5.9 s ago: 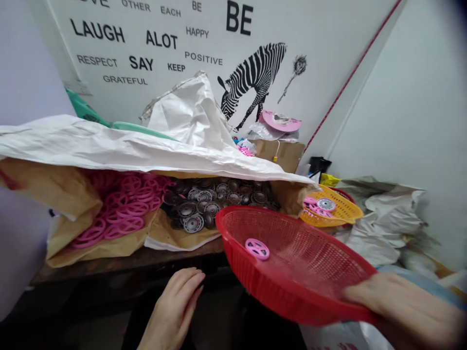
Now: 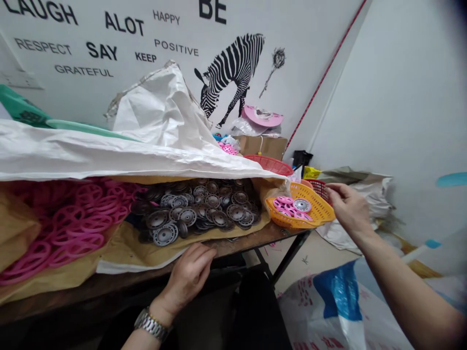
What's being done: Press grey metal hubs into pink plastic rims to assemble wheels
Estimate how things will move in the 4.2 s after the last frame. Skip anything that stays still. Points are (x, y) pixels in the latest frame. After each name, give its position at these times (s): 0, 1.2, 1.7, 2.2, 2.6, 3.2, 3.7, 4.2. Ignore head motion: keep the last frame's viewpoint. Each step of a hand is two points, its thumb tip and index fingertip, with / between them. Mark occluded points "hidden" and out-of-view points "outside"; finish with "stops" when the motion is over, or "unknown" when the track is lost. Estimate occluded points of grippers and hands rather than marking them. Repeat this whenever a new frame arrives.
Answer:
pink plastic rim: hidden hidden (246, 209) (242, 203) (243, 212) (201, 268) (166, 293) (166, 289)
left hand: (208, 259)/(218, 254) (242, 235)/(242, 223) (239, 227)/(240, 219) (238, 228)/(240, 222) (229, 223)/(231, 215) (201, 263)/(204, 259) (166, 289)/(169, 287) (164, 287)/(170, 283)
right hand: (327, 191)/(323, 187) (255, 222)/(249, 217) (248, 210)/(247, 211) (246, 201)/(245, 207) (247, 218)/(244, 220) (220, 259)/(213, 260) (172, 238)/(178, 234) (194, 229)/(203, 233)

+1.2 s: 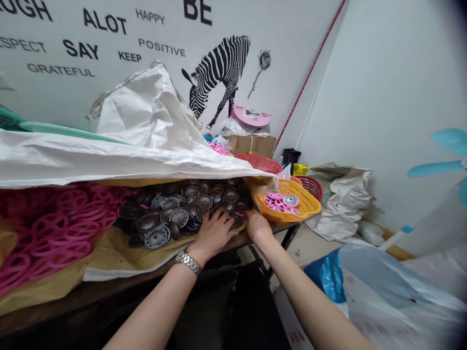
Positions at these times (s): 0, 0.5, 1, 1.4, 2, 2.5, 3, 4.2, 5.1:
pink plastic rim: hidden (238, 207) (234, 201) (235, 209) (194, 267) (160, 295) (159, 291) (189, 293) (199, 302)
grey metal hub: hidden hidden hidden hidden hidden hidden (186, 234) (202, 294) (202, 303)
left hand: (235, 232)/(235, 220) (232, 225)/(233, 217) (231, 226)/(232, 220) (222, 221)/(223, 214) (194, 262)/(197, 258) (159, 290)/(163, 289) (157, 288)/(163, 284) (187, 314)/(185, 278) (201, 307)/(205, 289)
right hand: (247, 220)/(241, 215) (240, 208)/(239, 209) (238, 199)/(236, 205) (239, 215)/(236, 217) (213, 256)/(206, 258) (164, 240)/(170, 236) (187, 230)/(196, 232) (205, 288)/(211, 288) (206, 290)/(213, 296)

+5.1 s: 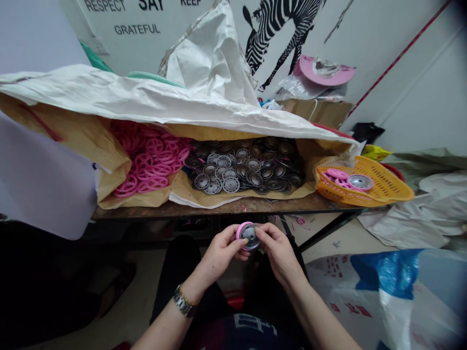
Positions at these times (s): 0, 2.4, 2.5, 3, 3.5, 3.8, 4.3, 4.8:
pink plastic rim: (247, 236) hidden (331, 177) stops
grey metal hub: (250, 237) hidden (331, 177) stops
pink plastic rim: hidden hidden hidden (177, 148) (195, 185) (205, 197) (227, 210) (242, 221)
grey metal hub: hidden hidden hidden hidden (255, 179) (263, 182) (246, 207) (245, 222)
left hand: (250, 240)/(251, 230) (178, 160)/(180, 158) unknown

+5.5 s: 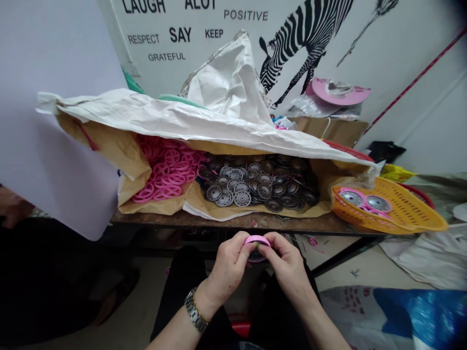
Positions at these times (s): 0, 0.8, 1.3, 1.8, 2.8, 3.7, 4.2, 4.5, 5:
pink plastic rim: (257, 243) (310, 228) (342, 218) (376, 208) hidden hidden hidden hidden hidden
grey metal hub: (257, 249) (309, 232) hidden hidden hidden hidden hidden hidden hidden
pink plastic rim: hidden hidden hidden hidden hidden (198, 167) (247, 230) (254, 243) (260, 247)
grey metal hub: hidden hidden hidden hidden (261, 237) (266, 235) (268, 234) (263, 244) (261, 251)
left hand: (255, 242)/(259, 248) (271, 253)/(269, 223) (205, 187)/(209, 181) (202, 172)/(206, 174) (201, 168)/(202, 172) (194, 164)/(194, 169) (243, 225)/(238, 230) (251, 239)/(247, 245) (259, 252)/(262, 252)
right hand: (259, 245)/(259, 250) (310, 237)/(309, 230) unknown

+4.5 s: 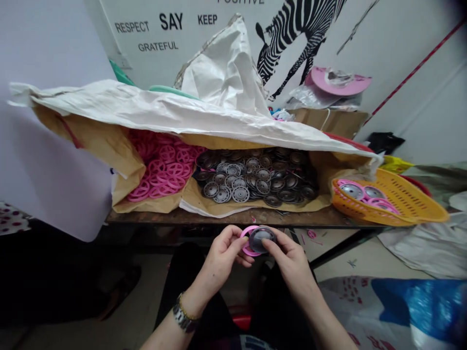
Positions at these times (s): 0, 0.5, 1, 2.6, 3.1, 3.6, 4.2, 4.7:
pink plastic rim: (252, 240) (259, 244) (259, 247) hidden hidden hidden hidden hidden
grey metal hub: (261, 240) (259, 248) (259, 250) hidden hidden hidden hidden hidden
pink plastic rim: hidden hidden hidden hidden hidden hidden (233, 216) (214, 231)
left hand: (248, 236)/(246, 242) (257, 250)/(260, 248) (256, 240)/(255, 251) (208, 167)/(206, 168) (206, 176)/(204, 176) (200, 181)/(202, 183) (230, 224)/(230, 229) (214, 229)/(215, 232)
right hand: (262, 239)/(257, 230) (259, 251)/(259, 248) (258, 250)/(258, 251) unknown

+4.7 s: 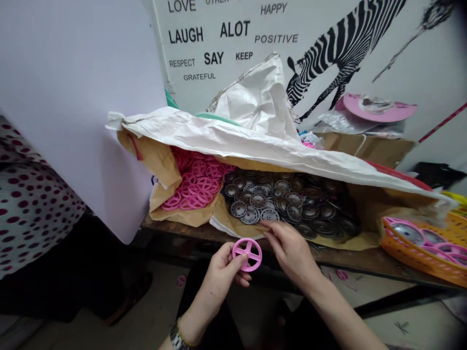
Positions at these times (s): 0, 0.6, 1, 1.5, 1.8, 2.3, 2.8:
pink plastic rim: (247, 255) (242, 261) (247, 255) (264, 276) (272, 287) (276, 287) (280, 286)
grey metal hub: hidden hidden (266, 244) (282, 269) (276, 283) (278, 286) (280, 293)
left hand: (250, 253)/(247, 255) (245, 260)/(241, 261) (250, 258)/(247, 254) (254, 276)/(264, 279) (259, 288)/(268, 270) (280, 290)/(276, 286) (280, 293)/(283, 291)
right hand: (267, 231)/(258, 225) (265, 200)/(259, 196) (271, 238)/(273, 240) (288, 267)/(286, 269) (285, 279)/(285, 284) (283, 284)/(287, 279) (286, 289)/(280, 286)

